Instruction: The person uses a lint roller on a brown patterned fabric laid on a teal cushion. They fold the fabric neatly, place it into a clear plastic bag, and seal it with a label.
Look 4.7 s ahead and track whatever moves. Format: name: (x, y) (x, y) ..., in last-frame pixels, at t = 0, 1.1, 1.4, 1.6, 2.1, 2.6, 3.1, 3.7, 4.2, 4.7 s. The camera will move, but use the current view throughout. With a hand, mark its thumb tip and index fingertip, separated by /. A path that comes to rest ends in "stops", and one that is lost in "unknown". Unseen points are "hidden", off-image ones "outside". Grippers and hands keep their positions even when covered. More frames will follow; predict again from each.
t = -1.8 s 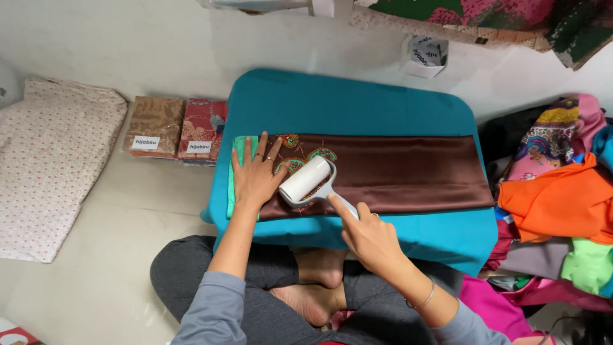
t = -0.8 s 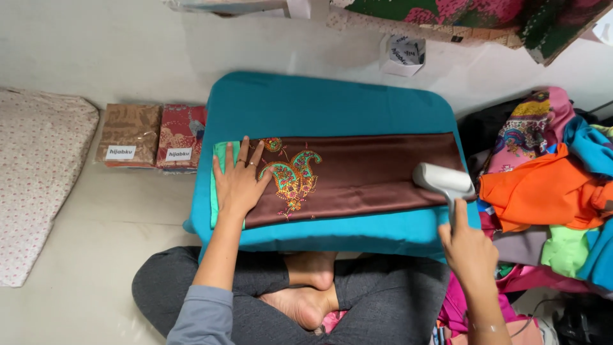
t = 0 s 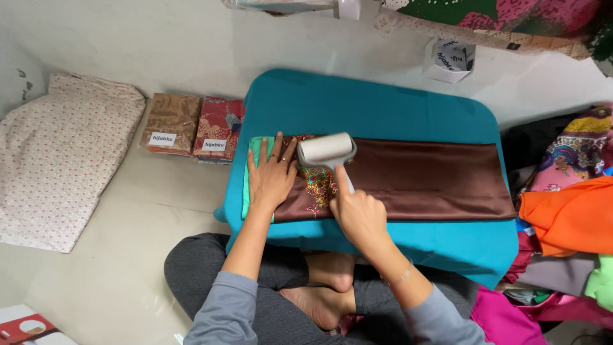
white and grey lint roller: (329, 154) (491, 178) (493, 197) (485, 160) (499, 210) (467, 161) (479, 183) (408, 180) (414, 200) (321, 188)
left hand: (294, 161)/(295, 140) (298, 163)/(293, 143) (300, 164)/(293, 143) (299, 164)/(292, 142) (300, 164)/(292, 142) (300, 166)/(292, 142) (301, 165)/(293, 143) (300, 164)/(293, 142) (301, 164)/(293, 139) (279, 156)/(278, 133)
right hand: (337, 200)/(340, 166) (482, 217)/(498, 193) (494, 236)/(504, 215) (492, 191)/(499, 172) (506, 251)/(513, 228) (468, 194)/(477, 173) (482, 220)/(492, 198) (417, 219)/(420, 193) (419, 248)/(426, 218) (336, 229)/(336, 194)

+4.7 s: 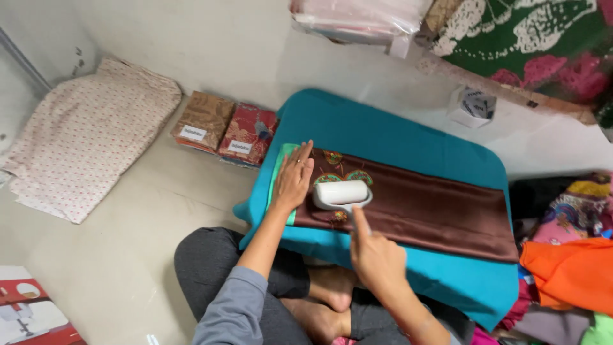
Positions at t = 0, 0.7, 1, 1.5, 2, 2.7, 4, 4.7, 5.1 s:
white and grey lint roller: (344, 197) (335, 179) (326, 177) (320, 187) (320, 165) (379, 215) (472, 228) (496, 243) (395, 223)
left hand: (312, 161)/(312, 142) (292, 156)/(296, 135) (276, 155)/(289, 133) (278, 155)/(290, 132) (286, 156)/(290, 133) (328, 179)/(319, 155) (330, 181)/(318, 156) (328, 181)/(318, 152) (356, 206)/(354, 177)
right hand: (353, 238)/(358, 206) (334, 217)/(341, 194) (328, 208)/(334, 187) (319, 231)/(326, 204) (319, 202)/(325, 179) (381, 260)/(387, 231) (467, 264)/(480, 245) (492, 282)/(507, 260) (407, 271)/(409, 239)

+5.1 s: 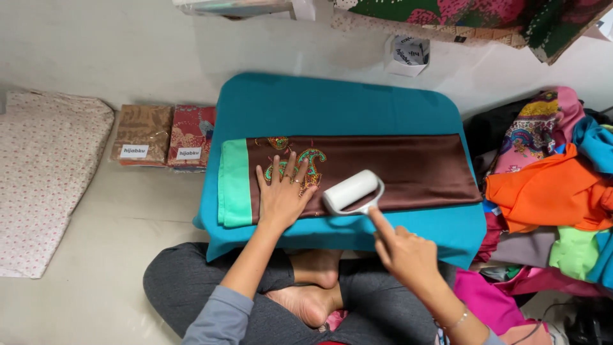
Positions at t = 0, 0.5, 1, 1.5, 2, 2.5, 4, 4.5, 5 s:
white and grey lint roller: (356, 196) (438, 170) (459, 186) (451, 133) (418, 138) (435, 175) (363, 161) (364, 160) (281, 145)
left hand: (315, 188)/(306, 159) (315, 187)/(306, 161) (314, 187)/(305, 161) (320, 167)/(312, 143) (321, 165)/(312, 141) (322, 166)/(313, 142) (321, 165)/(313, 140) (283, 168)/(274, 143) (248, 160)/(239, 137)
right hand: (377, 239)/(372, 208) (439, 205)/(446, 183) (461, 222)/(468, 200) (454, 159)/(459, 141) (421, 166)/(426, 147) (442, 205)/(446, 184) (367, 195)/(369, 172) (370, 191)/(374, 167) (287, 176)/(289, 154)

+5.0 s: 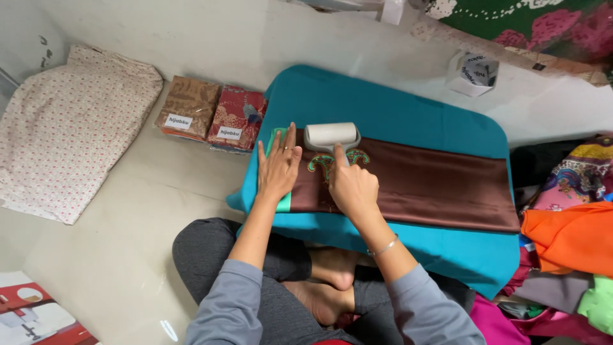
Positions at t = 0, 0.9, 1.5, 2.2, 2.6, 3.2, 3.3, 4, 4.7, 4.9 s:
white and grey lint roller: (332, 139) (322, 183) (315, 175) (311, 149) (316, 163) (334, 143) (338, 143) (387, 195) (434, 190) (453, 159)
left hand: (301, 147)/(293, 124) (277, 141)/(281, 117) (272, 141)/(274, 116) (278, 142)/(277, 117) (291, 160)/(290, 121) (305, 149)/(303, 127) (308, 154)/(306, 132) (319, 163)/(310, 134) stops
right hand: (333, 170)/(338, 149) (326, 219)/(329, 194) (318, 212)/(321, 184) (315, 184)/(318, 156) (318, 204)/(322, 171) (337, 176)/(338, 150) (342, 178)/(344, 150) (385, 238)/(392, 205) (431, 225)/(439, 201) (446, 185)/(455, 169)

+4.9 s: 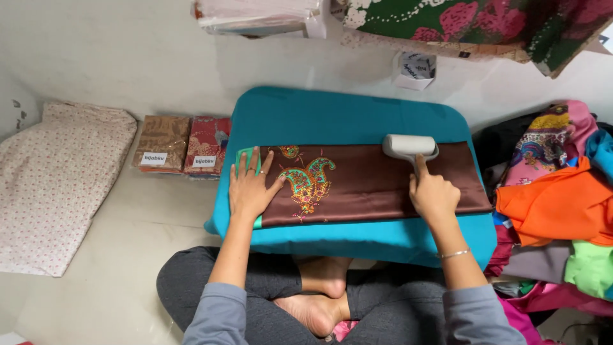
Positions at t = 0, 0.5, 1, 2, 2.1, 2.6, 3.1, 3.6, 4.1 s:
white and grey lint roller: (413, 150) (445, 177) (470, 193) outside (583, 123) stops
brown patterned fabric with mint border: (360, 183) (360, 183) (360, 183) (360, 183) (360, 183) (363, 181) (363, 182) (367, 174) (362, 132)
left hand: (284, 178)/(272, 153) (355, 173)/(348, 148) (357, 177)/(350, 151) (304, 154)/(298, 143) (282, 154)/(273, 143) (257, 153)/(258, 144) (259, 156)/(258, 150) (252, 140)/(253, 138) (237, 164)/(242, 151)
right hand: (411, 177)/(418, 160) (445, 208)/(453, 184) (464, 229)/(476, 205) outside/(604, 110) (535, 143)/(539, 136) (458, 158)/(457, 148) (461, 154)/(464, 152) (492, 141)/(496, 133) (501, 168)/(502, 161)

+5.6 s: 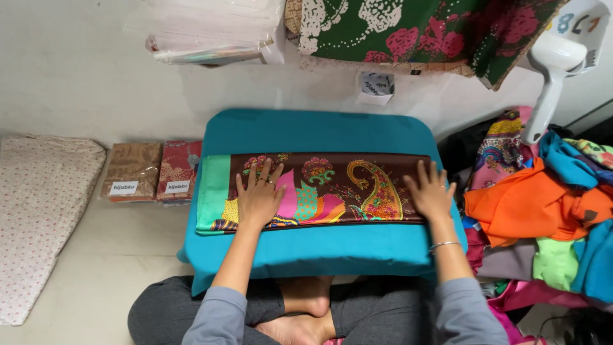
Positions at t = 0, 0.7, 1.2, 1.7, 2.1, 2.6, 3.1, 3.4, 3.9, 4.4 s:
white and grey lint roller: (555, 70) (549, 105) (414, 180) (423, 206) (423, 166) (432, 210) (381, 161) (396, 214) (396, 172) (423, 184)
right hand: (405, 176)/(419, 164) (536, 163)/(571, 141) (417, 212)/(424, 192) (426, 245)/(434, 222) (423, 193)/(433, 176) (433, 251)/(442, 229) (386, 192)/(392, 172) (398, 260)/(406, 234) (394, 205)/(405, 184) (423, 220)/(434, 199)

